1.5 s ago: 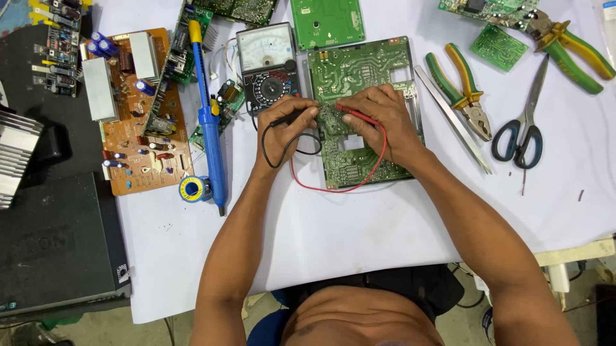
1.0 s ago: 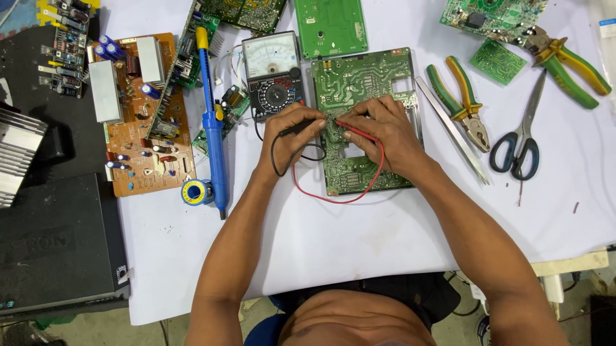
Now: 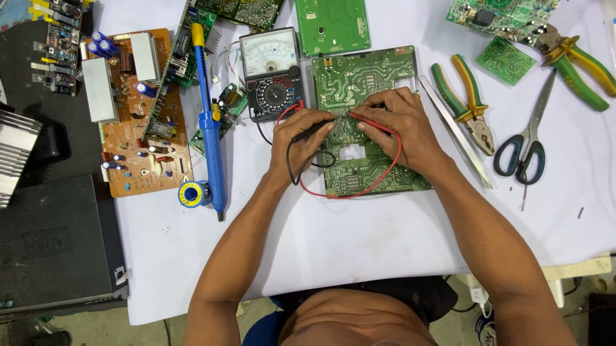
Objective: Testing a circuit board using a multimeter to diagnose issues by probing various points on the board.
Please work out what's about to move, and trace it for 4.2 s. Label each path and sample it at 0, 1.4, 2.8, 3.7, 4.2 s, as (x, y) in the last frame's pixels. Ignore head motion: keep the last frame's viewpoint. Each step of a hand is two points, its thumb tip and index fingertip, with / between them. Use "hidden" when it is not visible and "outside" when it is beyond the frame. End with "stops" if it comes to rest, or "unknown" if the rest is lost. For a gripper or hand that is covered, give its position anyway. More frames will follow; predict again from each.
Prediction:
right hand: (361, 124)/(353, 112) (357, 123)/(350, 112) (358, 125)/(355, 117) (352, 133)/(349, 123) (352, 129)/(347, 117)

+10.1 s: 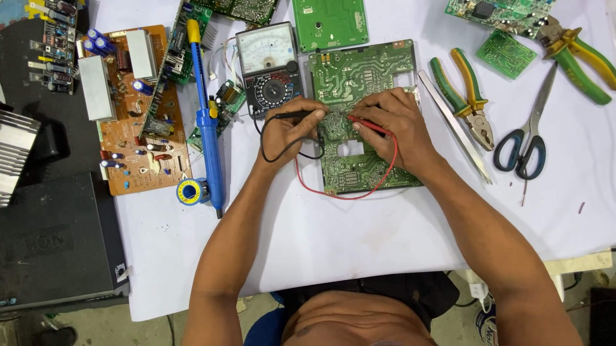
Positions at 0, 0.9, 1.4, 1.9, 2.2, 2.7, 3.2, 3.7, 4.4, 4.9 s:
black multimeter probe: (299, 114) (302, 114) (303, 117) (300, 119) (302, 118) (304, 120) (327, 133) (325, 129) stops
red multimeter probe: (369, 125) (396, 120) (399, 117) (401, 111) (402, 112) (396, 113) (388, 121) (387, 124) (388, 120) (387, 127)
left hand: (323, 112)/(328, 109) (322, 110)/(330, 106) (325, 113)/(331, 109) (326, 116)/(329, 114) (327, 117)/(330, 114) (331, 123)/(334, 119) (351, 126)/(353, 119) (350, 124)/(353, 117) (349, 126)/(352, 119) (345, 131)/(348, 125)
right hand: (354, 126)/(351, 116) (376, 122)/(378, 119) (381, 116)/(381, 114) (387, 109)/(386, 109) (384, 108)/(384, 106) (376, 111)/(376, 102) (366, 122)/(366, 113) (365, 127)/(367, 121) (368, 122)/(369, 115) (366, 130)/(366, 123)

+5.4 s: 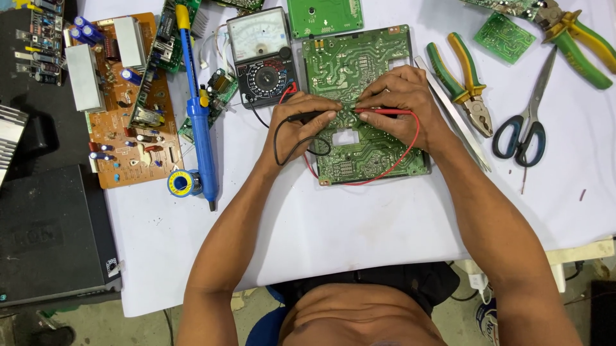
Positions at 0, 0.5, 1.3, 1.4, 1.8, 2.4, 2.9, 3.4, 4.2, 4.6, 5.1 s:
black multimeter probe: (312, 114) (308, 113) (302, 110) (303, 113) (319, 133) (300, 134) (300, 134) (300, 134) (300, 134) (300, 134) (302, 113)
red multimeter probe: (380, 111) (379, 111) (366, 116) (367, 117) (367, 116) (366, 118) (362, 118) (361, 118) (362, 118) (363, 118) (361, 108)
left hand: (337, 112)/(341, 106) (332, 112)/(337, 106) (325, 106)/(329, 101) (326, 110)/(330, 107) (338, 116)/(341, 112) (350, 209)/(384, 169) (327, 323)/(458, 306) (451, 331)/(529, 300) (261, 316)/(344, 285) (299, 136)/(307, 137) (320, 113)/(318, 105)
right hand: (359, 116)/(359, 107) (360, 115)/(358, 105) (347, 116)/(345, 108) (348, 120)/(347, 112) (348, 117)/(347, 106) (346, 121)/(341, 108) (343, 119)/(341, 110) (342, 120)/(340, 111) (342, 119)/(339, 107) (345, 119)/(344, 110) (342, 110)/(340, 102)

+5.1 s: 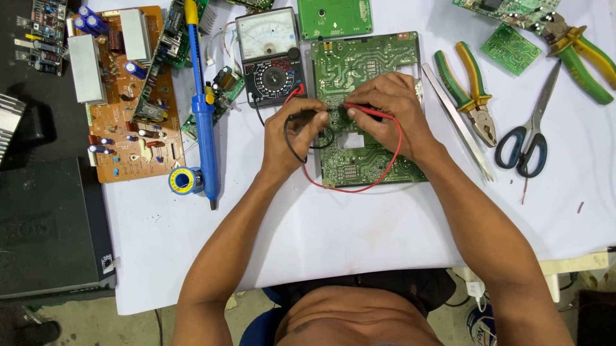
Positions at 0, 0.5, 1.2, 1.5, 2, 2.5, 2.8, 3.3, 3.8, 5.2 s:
black multimeter probe: (308, 113) (303, 123) (302, 124) (301, 125) (299, 122) (299, 125) (298, 127) (297, 125) (298, 127) (291, 123)
left hand: (326, 114)/(325, 106) (323, 119)/(325, 110) (325, 123)/(326, 113) (324, 125)/(327, 117) (322, 116)/(325, 109) (321, 120)/(325, 113) (321, 121)/(324, 116) (321, 121)/(325, 117) (322, 121)/(325, 117) (313, 117)/(317, 114)

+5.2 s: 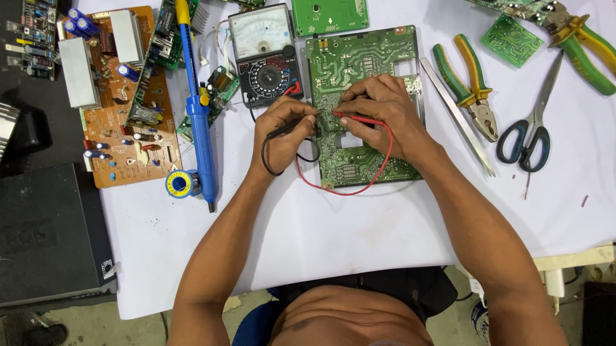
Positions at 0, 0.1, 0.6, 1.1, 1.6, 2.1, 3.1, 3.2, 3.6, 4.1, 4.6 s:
black multimeter probe: (290, 125) (291, 126) (295, 125) (295, 126) (290, 125) (294, 126) (300, 122) stops
red multimeter probe: (358, 118) (359, 116) (364, 114) (364, 110) (356, 109) (356, 109) (363, 108) stops
left hand: (312, 118)/(315, 115) (314, 120)/(317, 116) (318, 117)/(320, 111) (317, 117)/(320, 112) (314, 114)/(316, 110) (316, 116)/(318, 111) (322, 112)/(322, 105) stops
right hand: (340, 122)/(337, 112) (342, 119)/(340, 109) (345, 116)/(341, 105) (343, 113)/(341, 103) (338, 111)/(337, 101) (340, 112)/(338, 102) (346, 109)/(343, 99) (344, 105)/(341, 95) (345, 105)/(342, 97) (344, 106)/(343, 98) (342, 108)/(339, 95)

